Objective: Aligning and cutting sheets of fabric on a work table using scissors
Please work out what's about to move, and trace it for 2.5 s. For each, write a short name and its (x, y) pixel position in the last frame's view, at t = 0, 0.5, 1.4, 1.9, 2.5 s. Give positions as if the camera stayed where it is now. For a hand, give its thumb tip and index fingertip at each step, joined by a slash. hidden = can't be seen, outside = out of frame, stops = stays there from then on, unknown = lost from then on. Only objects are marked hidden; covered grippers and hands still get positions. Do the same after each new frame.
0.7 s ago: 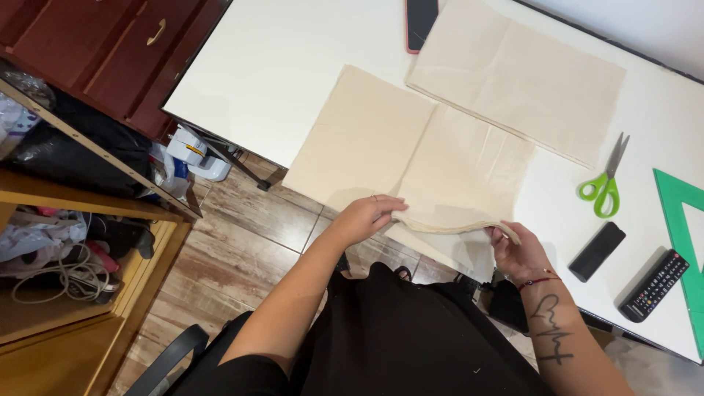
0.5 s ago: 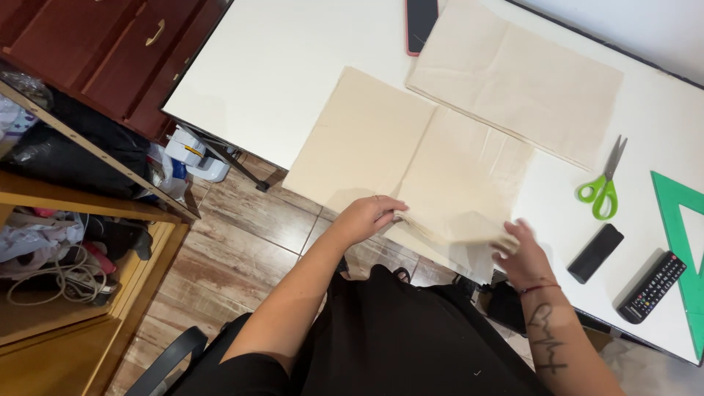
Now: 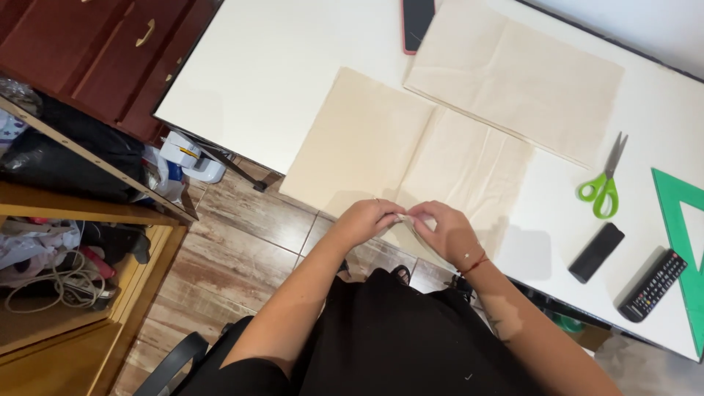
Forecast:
left hand: (398, 217)/(404, 213) (397, 217)/(403, 214) (398, 219)/(403, 215) (411, 240)/(416, 215) (455, 241)/(473, 228)
right hand: (410, 220)/(408, 214) (410, 223)/(406, 214) (415, 235)/(406, 208) (452, 251)/(448, 247) (531, 256)/(532, 250)

